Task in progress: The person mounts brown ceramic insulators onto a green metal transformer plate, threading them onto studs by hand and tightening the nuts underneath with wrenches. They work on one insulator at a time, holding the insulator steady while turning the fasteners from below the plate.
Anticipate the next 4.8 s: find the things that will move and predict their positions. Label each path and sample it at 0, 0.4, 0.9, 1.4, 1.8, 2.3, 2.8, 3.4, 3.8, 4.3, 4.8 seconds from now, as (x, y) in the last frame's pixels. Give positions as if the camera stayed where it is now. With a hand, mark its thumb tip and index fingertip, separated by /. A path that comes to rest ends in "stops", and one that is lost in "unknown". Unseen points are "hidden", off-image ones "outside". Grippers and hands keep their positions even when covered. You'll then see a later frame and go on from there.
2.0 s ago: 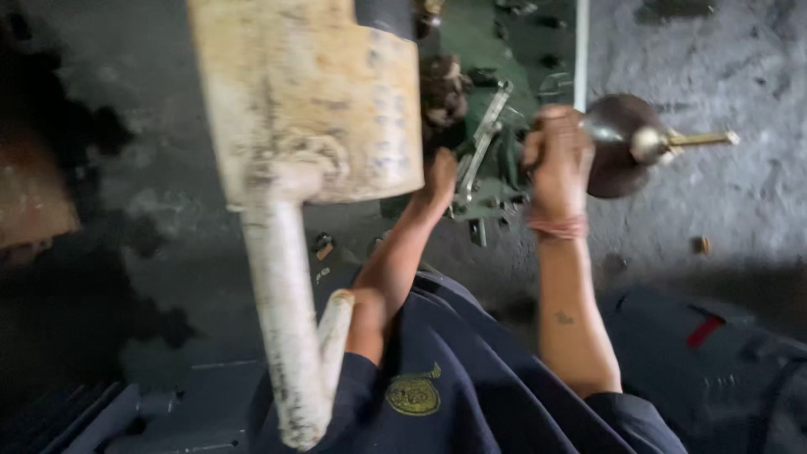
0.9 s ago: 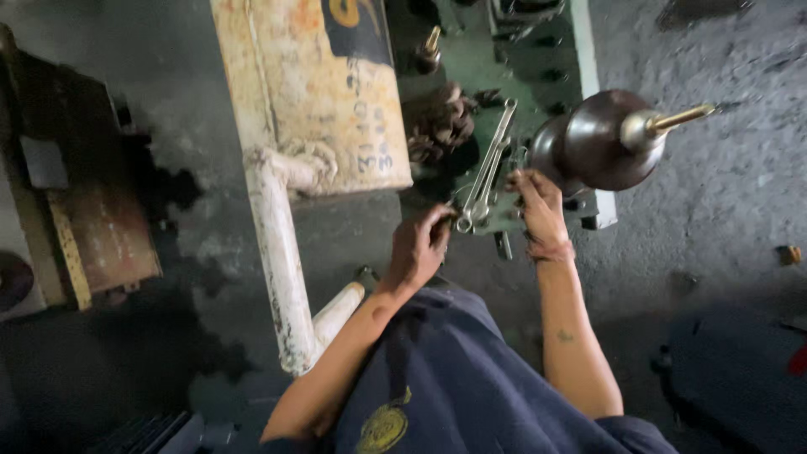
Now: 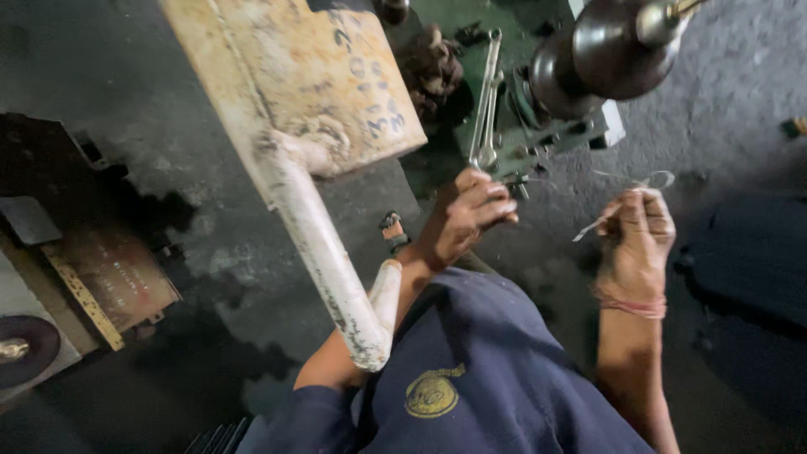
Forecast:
thin bent wire with nuts and washers: (627, 193) (660, 201) outside hidden hidden hidden outside outside outside outside outside
left hand: (506, 217)/(510, 205) (631, 225)/(657, 186) outside outside outside outside outside outside outside outside outside
right hand: (633, 193)/(625, 200) (674, 196)/(663, 203) outside/(791, 157) outside outside outside outside outside outside outside outside

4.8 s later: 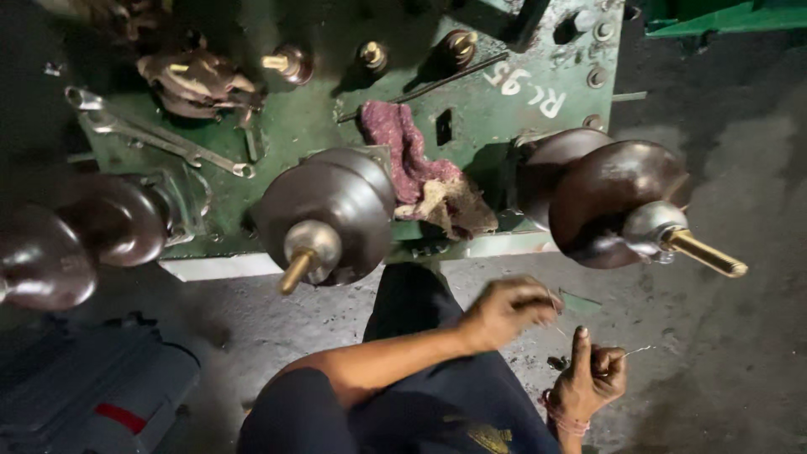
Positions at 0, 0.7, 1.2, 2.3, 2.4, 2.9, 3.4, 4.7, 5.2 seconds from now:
thin bent wire with nuts and washers: (590, 356) (589, 333) (583, 328) (404, 398) (398, 387) (315, 331) (200, 310) outside outside
left hand: (544, 307)/(551, 297) (560, 300)/(569, 291) (562, 296)/(585, 288) (378, 392)/(381, 384) (383, 390)/(385, 383) (270, 359)/(264, 339) (183, 334)/(172, 312) (1, 102)/(19, 104) outside
right hand: (586, 333)/(596, 370) (605, 326)/(622, 352) (607, 303)/(614, 330) (489, 355)/(478, 352) (449, 341)/(443, 336) (345, 312)/(339, 314) (200, 307)/(218, 318) (223, 19)/(260, 6) (279, 49)/(309, 60)

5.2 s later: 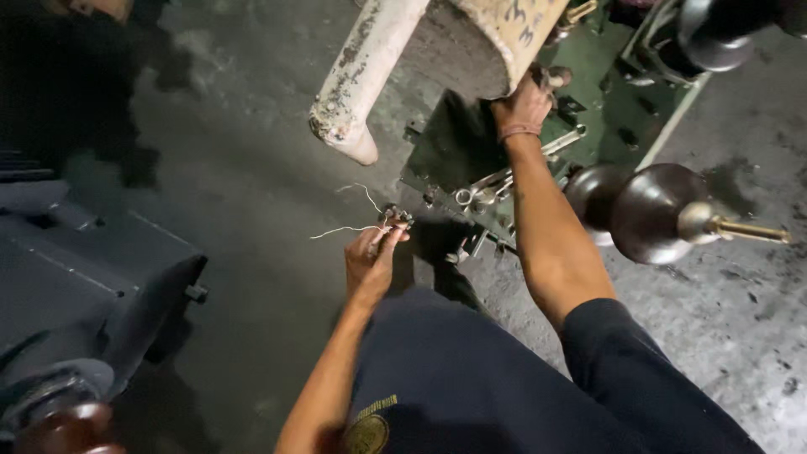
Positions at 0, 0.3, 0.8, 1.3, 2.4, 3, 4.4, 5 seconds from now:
thin bent wire with nuts and washers: (378, 223) (383, 212) (428, 173) (442, 151) hidden hidden hidden hidden
left hand: (399, 230)/(402, 228) (399, 220)/(404, 215) (446, 186)/(453, 184) (435, 120)/(442, 121) (456, 78)/(471, 55) (479, 139)/(473, 137) (466, 58)/(467, 33) (434, 56)/(437, 49)

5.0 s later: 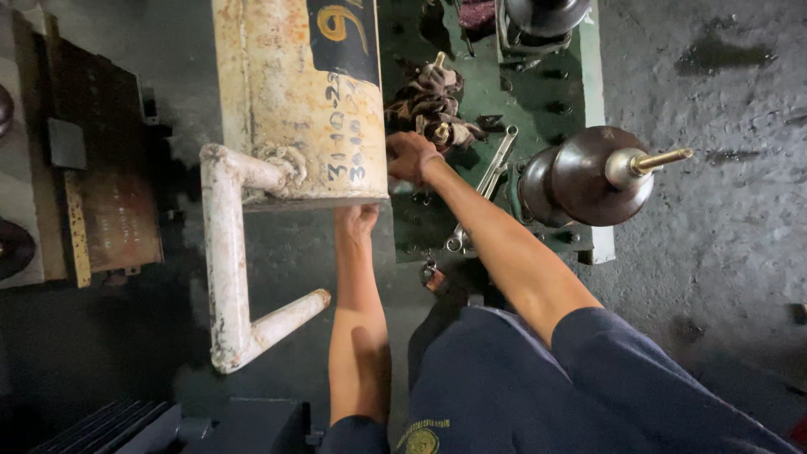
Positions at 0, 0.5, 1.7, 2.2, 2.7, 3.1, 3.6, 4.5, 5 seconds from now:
steel open-end wrench: (487, 195) (487, 195) (487, 195) (490, 165) (547, 287) (593, 312) (657, 266) (674, 207) outside
long steel ring spanner: (484, 185) (484, 185) (484, 185) (484, 185) (484, 185) (480, 170) (475, 177) (524, 222) (524, 222)
left hand: (353, 157)/(353, 150) (353, 165)/(354, 155) (481, 227)/(475, 221) (468, 184)/(467, 180) (506, 278)/(502, 275) (468, 186)/(468, 174) (456, 202)/(455, 197) (592, 177)/(569, 153) (590, 175)/(561, 150)
right hand: (373, 174)/(371, 147) (371, 174)/(364, 151) (496, 293)/(508, 288) (512, 303)/(525, 297) (516, 271)/(504, 283) (593, 287)/(574, 300) (649, 255)/(632, 261) (621, 184)/(616, 208) (800, 89)/(766, 114)

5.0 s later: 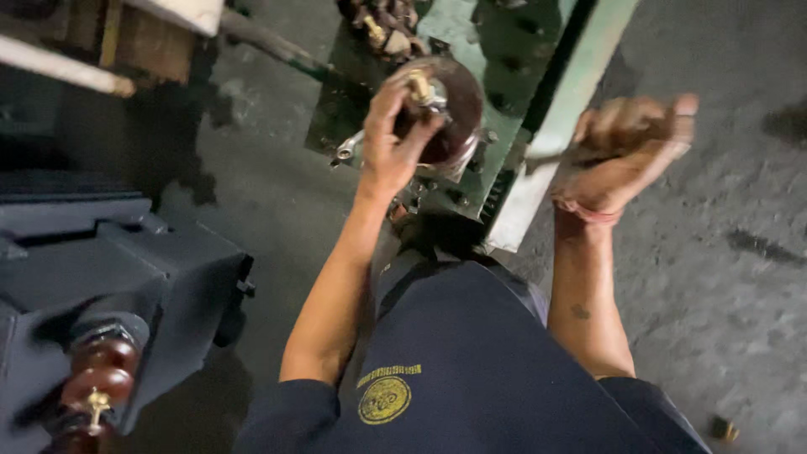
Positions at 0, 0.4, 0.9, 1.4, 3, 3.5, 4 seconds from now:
steel open-end wrench: (586, 151) (547, 80) (537, 96) (459, 46) (371, 102) (367, 39) (475, 182)
left hand: (441, 116)/(420, 75) (451, 113)/(432, 66) (461, 112)/(440, 72) (485, 114)/(456, 79) (425, 104)/(415, 67) (426, 108)/(414, 81) (424, 98)/(418, 71)
right hand: (673, 111)/(634, 128) (689, 59)/(658, 58) (619, 54)/(595, 77) (395, 44)/outside (320, 120)/(339, 103) (315, 39)/outside (477, 192)/(465, 158)

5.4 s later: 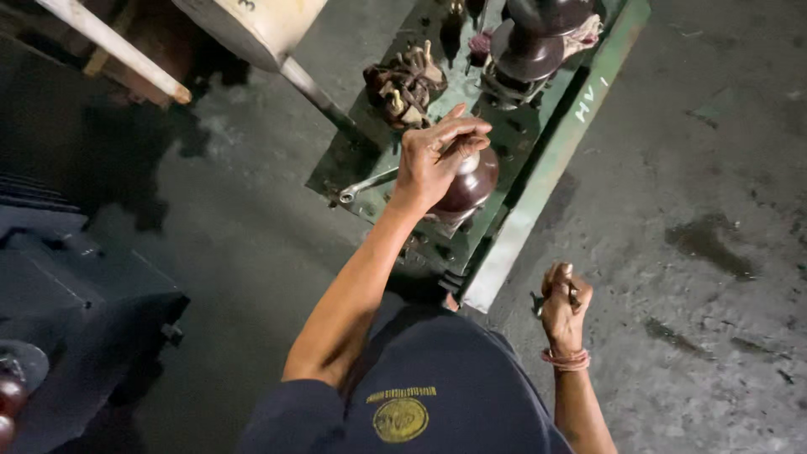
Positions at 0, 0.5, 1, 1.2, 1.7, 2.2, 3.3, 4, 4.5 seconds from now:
steel open-end wrench: (557, 298) (549, 295) (543, 296) (526, 307) (457, 272) (441, 277) (470, 271) (460, 281) (494, 226)
left hand: (479, 141)/(484, 131) (479, 149)/(479, 126) (483, 192)/(453, 145) (430, 226)/(424, 215) (449, 239)/(445, 225) (463, 238)/(457, 234) (476, 228)/(476, 236) (448, 236)/(449, 241) (463, 231)/(450, 232)
right hand: (564, 260)/(551, 290) (556, 259)/(543, 289) (552, 265)/(538, 292) (526, 264)/(517, 288) (456, 266)/(442, 292) (438, 255)/(429, 240) (447, 261)/(454, 238) (445, 267)/(433, 281) (480, 233)/(499, 242)

